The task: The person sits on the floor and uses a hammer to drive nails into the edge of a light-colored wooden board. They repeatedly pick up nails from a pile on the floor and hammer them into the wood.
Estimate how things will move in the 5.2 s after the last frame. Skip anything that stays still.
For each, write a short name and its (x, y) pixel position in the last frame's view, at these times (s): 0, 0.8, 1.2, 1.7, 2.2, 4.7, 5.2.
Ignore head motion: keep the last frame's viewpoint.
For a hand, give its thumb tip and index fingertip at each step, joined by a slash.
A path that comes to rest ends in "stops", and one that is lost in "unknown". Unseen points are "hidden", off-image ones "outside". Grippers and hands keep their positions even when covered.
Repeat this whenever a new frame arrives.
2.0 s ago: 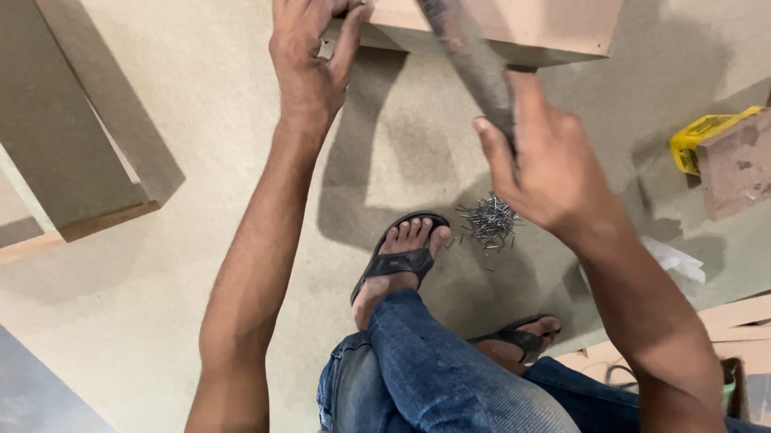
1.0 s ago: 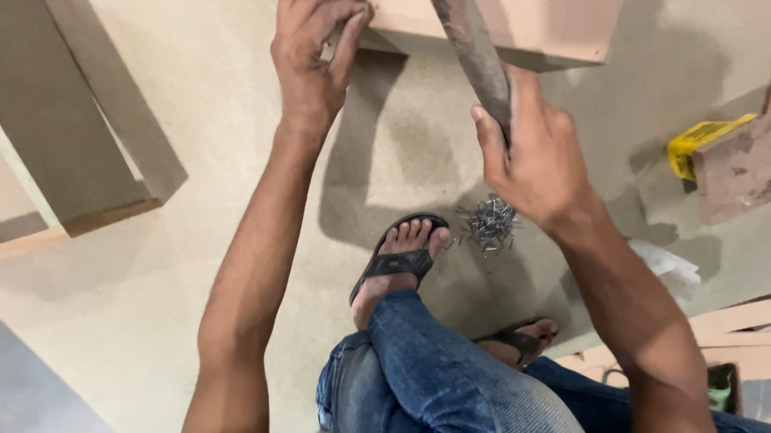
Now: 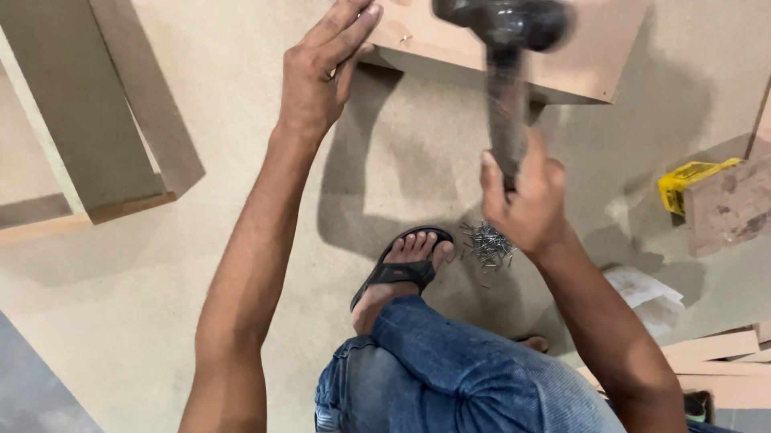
ball-peen hammer: (506, 96) (457, 96) (467, 98) (459, 105) (463, 110) (568, 224) (611, 172)
left hand: (366, 43)/(377, 7) (365, 40)/(378, 5) (362, 39)/(380, 4) (346, 50)/(384, 19) (345, 52)/(384, 23) (495, 221)/(496, 210) (517, 90)/(520, 82)
right hand: (481, 152)/(499, 121) (465, 146)/(481, 121) (461, 146)/(477, 122) (463, 154)/(477, 131) (460, 159)/(476, 131) (589, 182)/(580, 194) (589, 180)/(589, 179)

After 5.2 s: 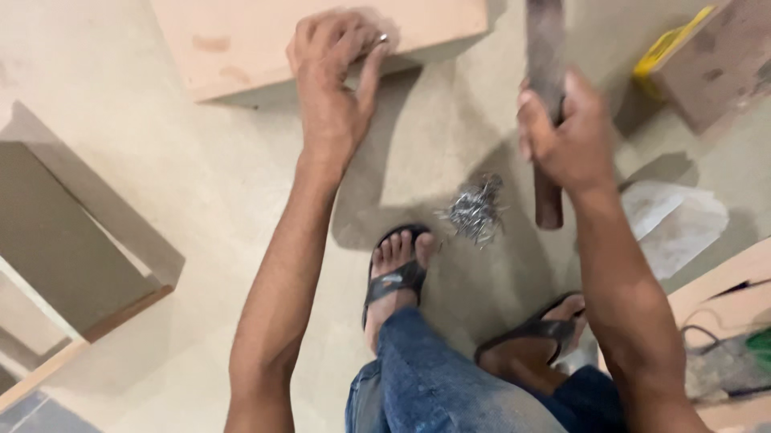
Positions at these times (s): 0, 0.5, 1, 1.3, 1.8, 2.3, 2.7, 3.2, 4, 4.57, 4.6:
ball-peen hammer: (546, 72) (526, 73) (499, 75) (457, 81) (466, 72) (510, 54) (461, 80) (445, 79) (424, 67) (425, 80) (427, 76)
small steel nail: (382, 37) (358, 15) (372, 21) (370, 24) (365, 28) (371, 29) (371, 29) (371, 29) hidden hidden hidden
left hand: (377, 46)/(371, 38) (350, 28)/(347, 20) (361, 31)/(351, 25) (362, 36)/(356, 27) (357, 41)/(350, 30) (329, 110)/(338, 99) (332, 109)/(338, 94) (335, 106)/(339, 95) (355, 114)/(342, 110) stops
right hand: (524, 94)/(526, 93) (508, 120)/(511, 115) (492, 113)/(511, 100) (464, 119)/(478, 101) (466, 114)/(482, 95) (484, 119)/(505, 99) (448, 132)/(462, 103) (452, 128)/(467, 100) (440, 116)/(451, 93) (441, 124)/(453, 101) (441, 125)/(453, 102)

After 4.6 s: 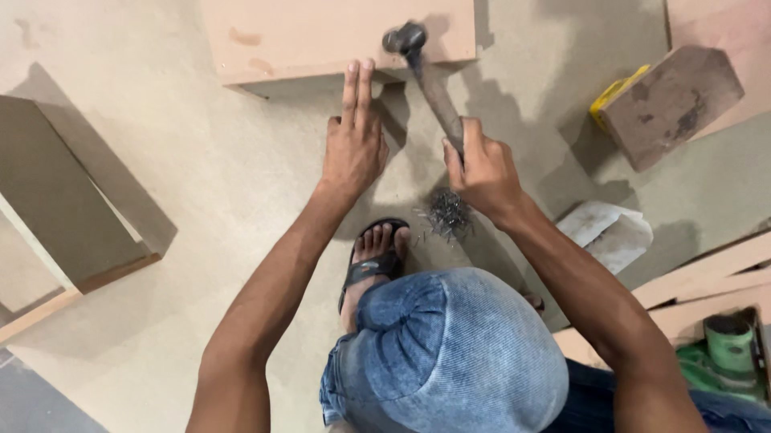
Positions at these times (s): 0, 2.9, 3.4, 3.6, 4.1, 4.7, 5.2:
ball-peen hammer: (440, 102) (479, 129) (528, 143) (528, 144) (518, 113) (501, 94) (487, 98)
right hand: (446, 144)/(458, 126) (464, 128)/(472, 132) (524, 115)/(527, 124) (525, 116)/(528, 124) (501, 102)/(503, 108) (481, 108)/(485, 113) (469, 112)/(474, 118)

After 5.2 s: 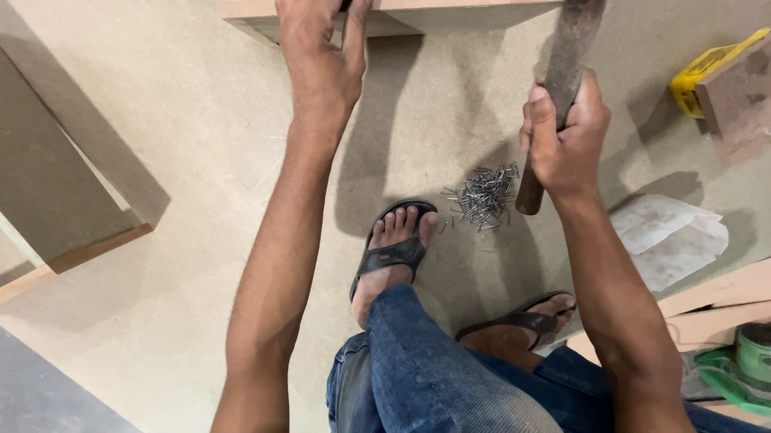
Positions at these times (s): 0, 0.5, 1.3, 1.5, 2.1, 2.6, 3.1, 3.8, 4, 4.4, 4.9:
ball-peen hammer: (564, 72) (512, 77) (467, 79) (513, 83) (478, 68) (474, 66) (439, 65) (448, 75) (435, 76) (468, 87) (494, 58)
small steel nail: hidden outside (361, 1) (358, 2) outside stops
left hand: outside (374, 4)/outside (369, 9)/outside (366, 9)/(363, 1) (336, 76)/(351, 57) (339, 79)/(341, 87) (339, 80)/(339, 85) (332, 81)/(336, 87) (329, 77)/(338, 78) (326, 77)/(333, 86) (359, 86)/(357, 31)
right hand: (537, 89)/(539, 96) (497, 111)/(509, 99) (477, 123)/(497, 102) (484, 132)/(507, 100) (477, 117)/(502, 86) (465, 113)/(488, 84) (456, 110)/(472, 76) (458, 128)/(473, 94) (449, 116)/(465, 85) (451, 123)/(472, 94) (481, 93)/(513, 34)

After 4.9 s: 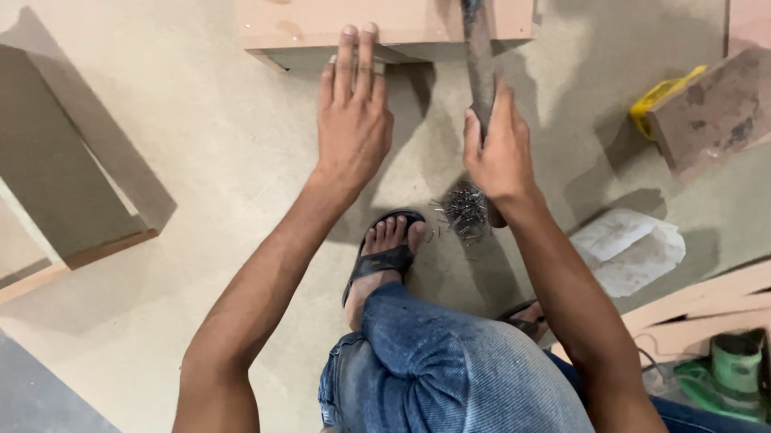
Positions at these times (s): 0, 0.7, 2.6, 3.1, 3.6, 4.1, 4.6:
ball-peen hammer: (482, 82) (538, 58) (574, 72) stops
light wooden box with pinkish board: (392, 24) (392, 24) (392, 24) (392, 24) (392, 24) (429, 48) (302, 28)
left hand: (367, 102)/(368, 56) (369, 101)/(372, 82) (526, 49)/(497, 35) (360, 57)/outside (292, 59)/(247, 9) (302, 58)/(288, 34) (330, 144)/(308, 122)
right hand: (471, 111)/(498, 65) (482, 125)/(500, 75) (555, 96)/(590, 68) (553, 76)/(586, 44) (568, 67)/(599, 40) (557, 65)/(581, 32) (436, 148)/(437, 130)

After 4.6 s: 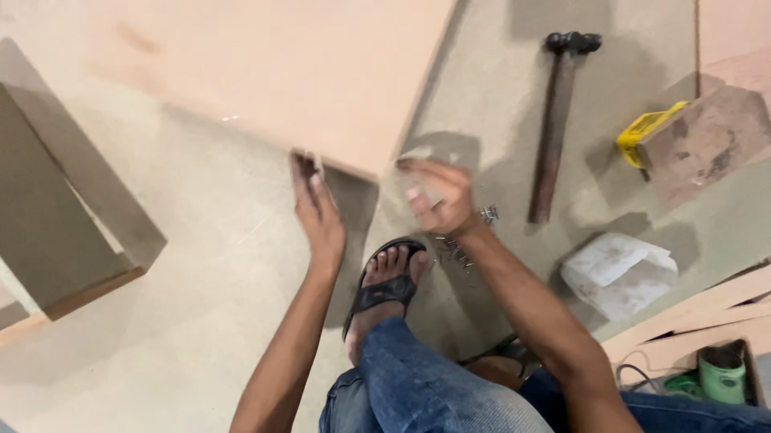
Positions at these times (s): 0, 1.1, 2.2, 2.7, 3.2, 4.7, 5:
ball-peen hammer: (555, 123) (555, 123) (568, 136) (569, 164) (534, 124) (388, 136) (363, 150)
light wooden box with pinkish board: (283, 66) (347, 2) (345, 96) stops
small steel nail: hidden hidden hidden hidden (419, 204) (300, 87) (308, 92)
left hand: (314, 175)/(290, 152) (166, 52)/(137, 13) (371, 184)/(371, 172) (455, 222)/(466, 211) (418, 209)/(428, 195) (302, 94)/(305, 91) (308, 95)/(306, 92)
right hand: (420, 175)/(419, 156) (435, 141)/(442, 135) (545, 127)/(562, 123) (576, 121)/(555, 126) (543, 106)/(524, 107) (444, 140)/(432, 135) (421, 153)/(426, 115)

